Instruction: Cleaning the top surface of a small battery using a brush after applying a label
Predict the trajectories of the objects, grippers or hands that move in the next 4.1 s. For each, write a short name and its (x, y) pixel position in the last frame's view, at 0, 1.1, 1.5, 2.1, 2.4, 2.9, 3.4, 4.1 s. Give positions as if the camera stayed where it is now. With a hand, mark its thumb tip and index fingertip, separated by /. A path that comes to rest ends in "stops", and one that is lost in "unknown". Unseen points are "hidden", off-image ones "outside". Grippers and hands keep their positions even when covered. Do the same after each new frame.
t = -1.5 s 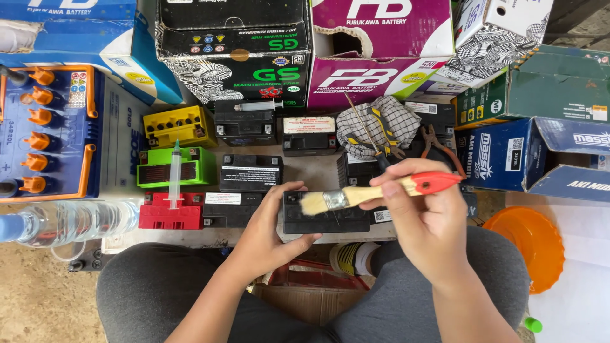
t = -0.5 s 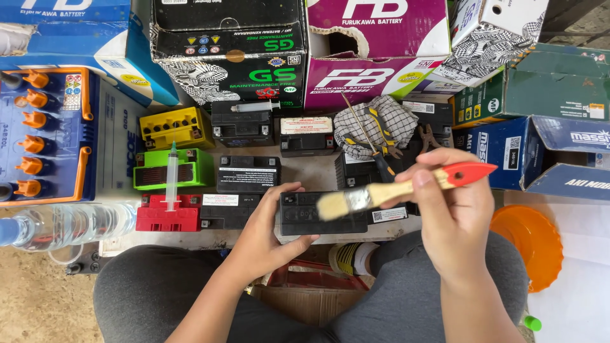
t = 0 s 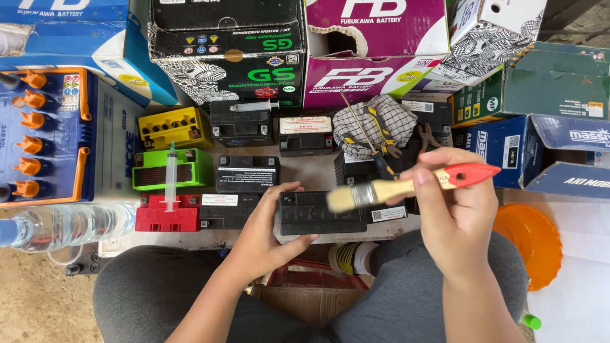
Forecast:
paintbrush with red-tipped wooden handle: (412, 186) (425, 186) (432, 195) (438, 189) (409, 196) (397, 194) (407, 197) (402, 191)
right hand: (422, 173)/(427, 161) (426, 164)/(425, 152) (437, 176)/(443, 162) (450, 172)/(460, 161) (416, 174)/(420, 160) (406, 181)/(409, 164) (415, 180)/(419, 167) (404, 180)/(413, 159)

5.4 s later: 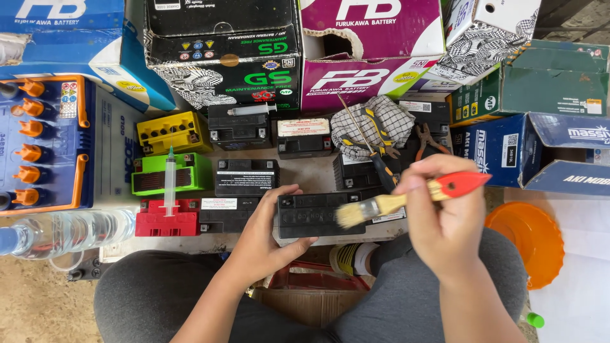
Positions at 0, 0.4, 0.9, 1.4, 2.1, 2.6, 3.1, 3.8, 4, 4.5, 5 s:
paintbrush with red-tipped wooden handle: (410, 197) (383, 198) (428, 187) (382, 198) (422, 193) (391, 201) (455, 191) (422, 199) (412, 195) (403, 212) (397, 211)
right hand: (415, 178)/(421, 171) (387, 192)/(397, 176) (434, 163)/(443, 156) (386, 188)/(387, 177) (425, 174)/(429, 162) (398, 190)/(403, 177) (464, 168)/(471, 161) (438, 178)/(443, 170) (418, 176)/(423, 164) (393, 200)/(394, 184) (401, 199)/(401, 186)

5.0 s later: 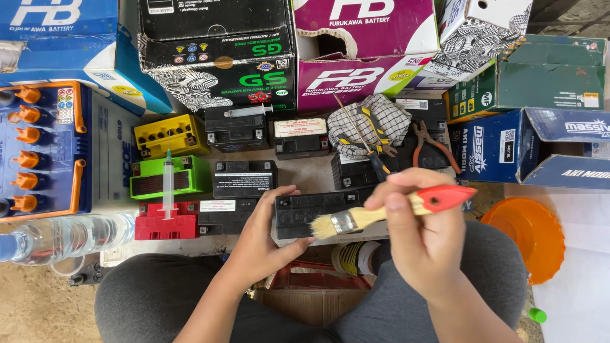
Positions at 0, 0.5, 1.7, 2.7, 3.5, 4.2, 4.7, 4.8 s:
paintbrush with red-tipped wooden handle: (391, 210) (433, 200) (420, 205) (420, 189) (377, 205) (382, 193) (375, 202) (384, 193)
right hand: (395, 198)/(395, 185) (435, 175)/(433, 163) (416, 185)/(413, 170) (421, 178)/(433, 162) (370, 201)/(371, 180) (368, 193)/(376, 182) (363, 204)/(371, 189) (370, 192)/(379, 182)

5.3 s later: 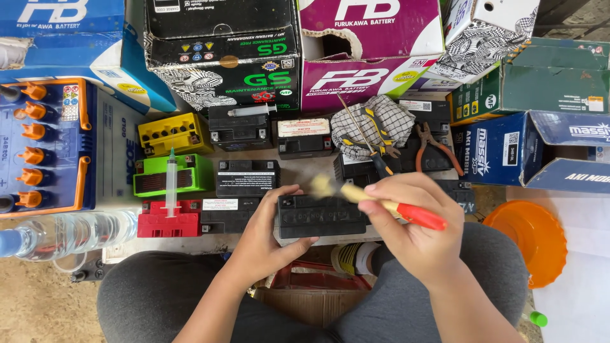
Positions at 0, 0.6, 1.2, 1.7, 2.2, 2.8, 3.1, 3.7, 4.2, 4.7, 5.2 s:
paintbrush with red-tipped wooden handle: (377, 201) (385, 193) (402, 190) (405, 188) (395, 197) (393, 197) (398, 189) (398, 187) (386, 196) stops
right hand: (366, 201)/(374, 191) (376, 190)/(381, 183) (398, 179)/(397, 176) (399, 178)/(402, 173) (391, 184)/(390, 177) (392, 186)/(389, 182) (396, 177)/(393, 173) (390, 178)/(394, 176) (383, 187)/(384, 183) stops

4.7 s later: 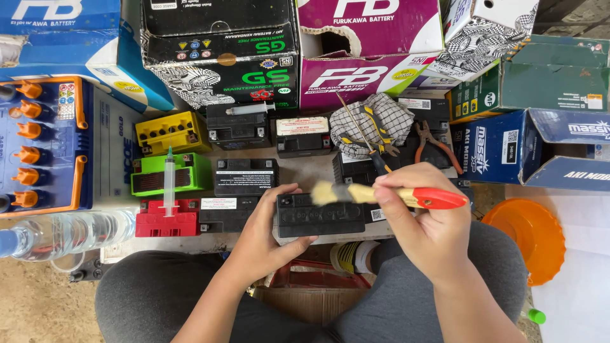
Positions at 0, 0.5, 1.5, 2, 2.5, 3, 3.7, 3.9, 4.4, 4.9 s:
paintbrush with red-tipped wooden handle: (387, 195) (386, 193) (387, 185) (389, 183) (400, 179) (400, 191) (431, 187) (404, 197) (414, 194) (419, 190)
right hand: (381, 188)/(382, 184) (379, 188)/(384, 182) (376, 181)/(383, 176) (385, 178)/(387, 174) (395, 171)/(396, 165) (397, 180)/(395, 179) (434, 173)/(436, 171) (404, 187)/(402, 182) (415, 182)/(413, 178) (417, 181)/(415, 176)

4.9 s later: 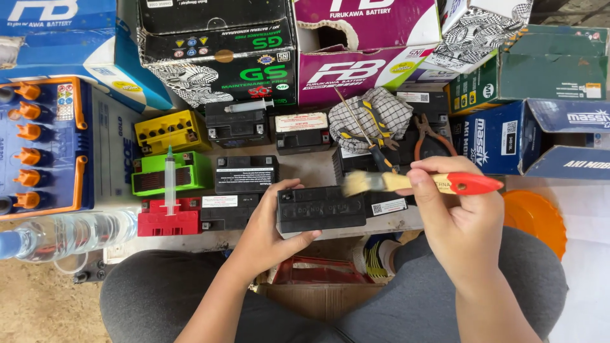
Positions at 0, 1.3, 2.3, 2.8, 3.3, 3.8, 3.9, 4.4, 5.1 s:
paintbrush with red-tipped wooden handle: (420, 183) (434, 196) (430, 185) (413, 192) (418, 182) (448, 182) (431, 184) (424, 191) (436, 180)
right hand: (418, 174)/(416, 169) (431, 186)/(422, 183) (430, 173)/(426, 169) (405, 185)/(401, 179) (411, 175)/(410, 168) (453, 170)/(448, 166) (429, 174)/(423, 170) (420, 181)/(414, 176) (435, 172)/(429, 167)

